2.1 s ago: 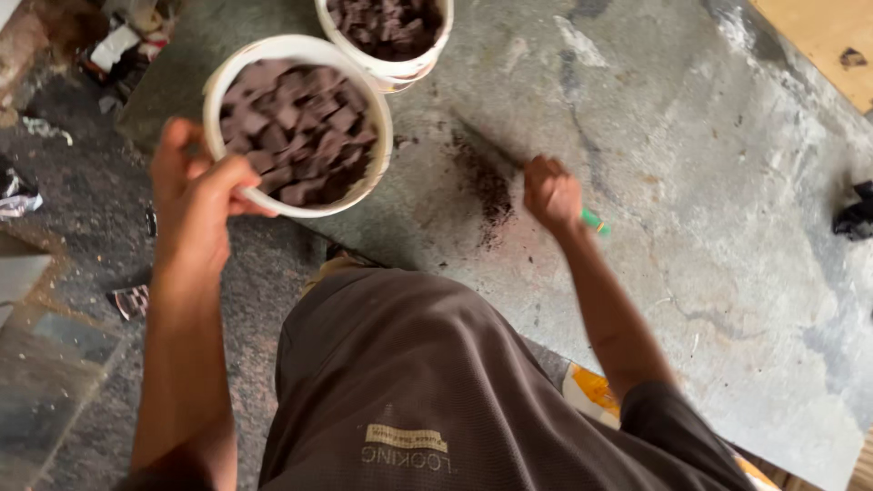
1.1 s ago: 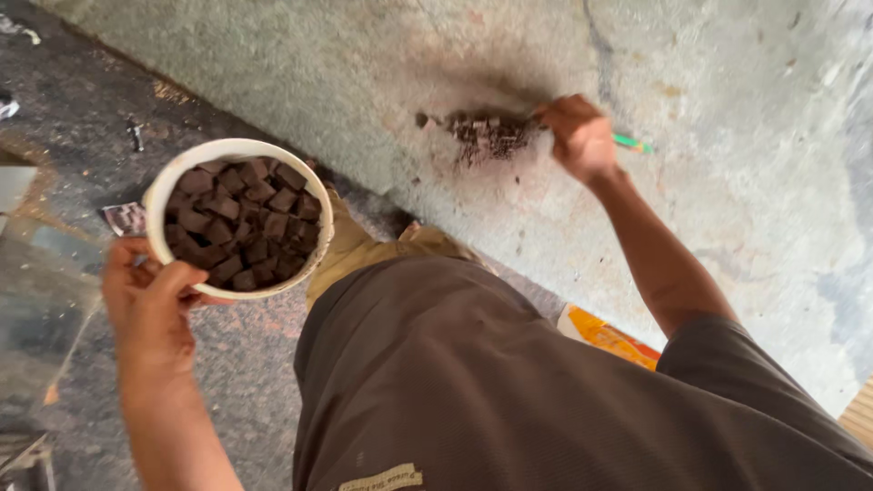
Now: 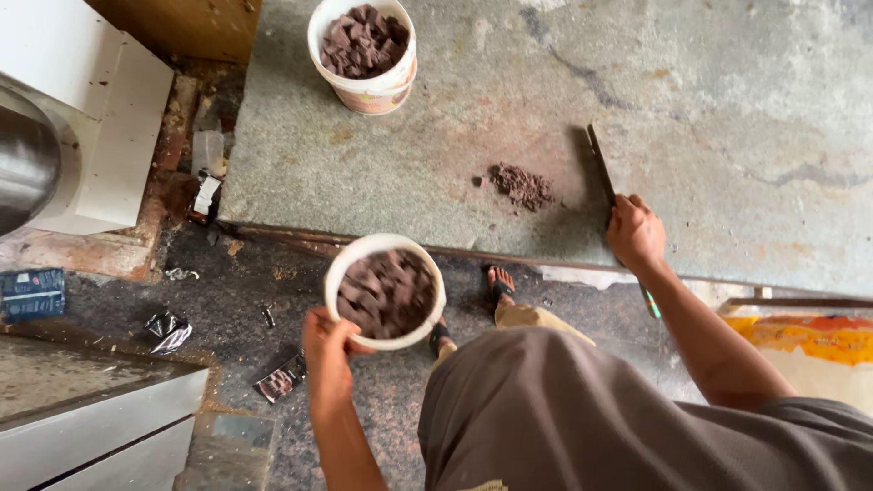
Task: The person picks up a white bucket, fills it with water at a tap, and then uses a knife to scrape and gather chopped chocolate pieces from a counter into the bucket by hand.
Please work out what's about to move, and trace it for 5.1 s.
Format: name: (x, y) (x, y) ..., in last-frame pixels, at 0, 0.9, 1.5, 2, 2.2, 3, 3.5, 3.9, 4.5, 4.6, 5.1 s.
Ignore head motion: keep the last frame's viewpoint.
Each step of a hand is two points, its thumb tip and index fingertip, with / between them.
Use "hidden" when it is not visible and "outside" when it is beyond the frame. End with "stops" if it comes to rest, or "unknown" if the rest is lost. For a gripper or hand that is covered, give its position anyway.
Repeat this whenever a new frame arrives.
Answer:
white bucket of large chocolate cubes: (385, 292) (330, 172) (330, 172) (330, 172) (330, 172) (330, 172) (330, 172) (330, 172) (330, 172) (330, 172) (348, 146)
white bucket of smaller chocolate chunks: (364, 52) (357, 39) (435, 100) (426, 312) (446, 300) (453, 293) (454, 297) (420, 314) (441, 88) (431, 71) (423, 78)
long knife with green-taped handle: (621, 218) (597, 196) (594, 203) (577, 223) (567, 240) (573, 206) (536, 291) (572, 207) (573, 191) (575, 191) (572, 174)
pile of chopped chocolate crumbs: (520, 185) (520, 185) (520, 185) (514, 185) (508, 190) (493, 196) stops
left hand: (350, 324)/(338, 314) (364, 59)/(368, 89) (393, 141)/(389, 141) (394, 332)/(389, 325) (430, 318)/(421, 301) (435, 308)/(424, 304) (436, 313)/(428, 308) (392, 329)/(383, 328) (417, 112)/(410, 121) (423, 99)/(409, 106) (322, 186)/(307, 196)
right hand: (614, 209)/(612, 205) (601, 205)/(599, 196) (601, 213)/(596, 202) (590, 236)/(583, 224) (580, 252)/(572, 242) (582, 211)/(574, 208) (543, 289)/(530, 283) (579, 216)/(575, 206) (578, 197)/(573, 186) (581, 198)/(576, 185) (579, 185)/(572, 174)

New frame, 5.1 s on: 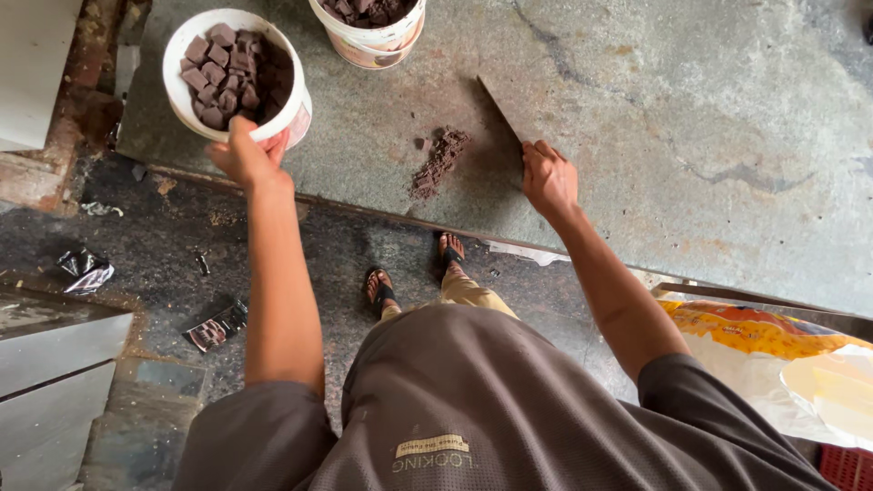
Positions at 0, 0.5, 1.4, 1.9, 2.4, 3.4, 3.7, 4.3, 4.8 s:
white bucket of large chocolate cubes: (236, 78) (264, 287) (286, 285) (164, 287) (257, 160) (286, 146) (284, 143) (299, 131) (295, 127)
long knife with green-taped handle: (522, 146) (473, 151) (329, 277) (413, 272) (336, 184) (329, 127) (409, 149) (356, 127) (490, 187)
left hand: (244, 124)/(229, 134) (256, 323)/(239, 312) (305, 305)/(295, 306) (209, 319)/(192, 320) (276, 203)/(258, 193) (235, 178)/(208, 177) (233, 182)/(217, 179) (231, 156)/(218, 155) (226, 157)/(214, 159)
right hand: (527, 158)/(522, 146) (491, 166)/(482, 151) (343, 283)/(322, 264) (417, 278)/(394, 261) (358, 186)/(365, 203) (323, 163)/(312, 127) (414, 183)/(397, 157) (366, 140)/(370, 120) (488, 193)/(499, 190)

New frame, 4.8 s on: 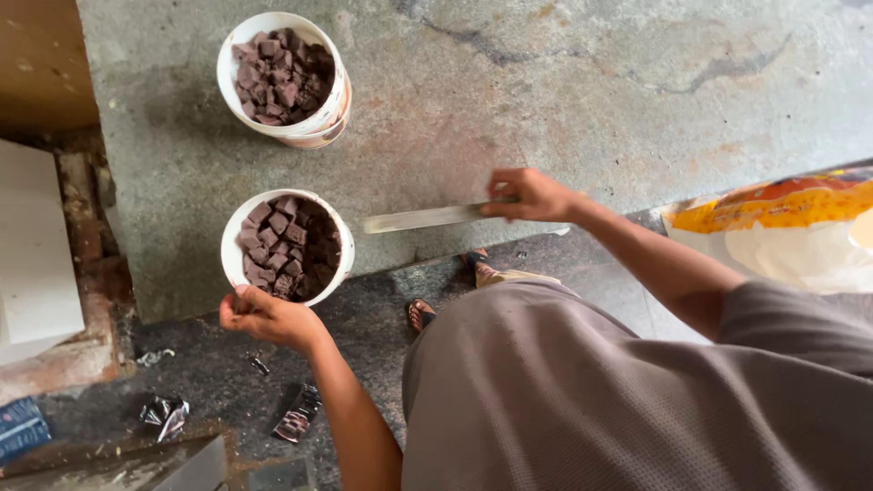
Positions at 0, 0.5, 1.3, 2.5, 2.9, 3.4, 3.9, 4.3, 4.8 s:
white bucket of large chocolate cubes: (288, 250) (289, 250) (286, 251) (295, 261) (291, 272) (288, 261) stops
white bucket of smaller chocolate chunks: (285, 79) (285, 79) (306, 108) (322, 94) (319, 92) (350, 110) (366, 126) (393, 124) (669, 125)
long knife with green-taped handle: (484, 210) (492, 128) stops
left hand: (241, 293)/(232, 297) (241, 290)/(231, 302) (248, 292)/(284, 304) (282, 304)/(298, 310) (274, 309)/(282, 309) (265, 300)/(272, 301) (271, 300)/(279, 306) (275, 292)/(278, 296) (280, 295)/(274, 284)
right hand: (485, 213)/(494, 203) (462, 148)/(465, 118) (336, 87)/(349, 73) (373, 101)/(378, 86) (369, 107)/(371, 90) (394, 125)/(400, 112) (412, 139)/(413, 122) (443, 134)/(448, 115) (701, 136)/(697, 125)

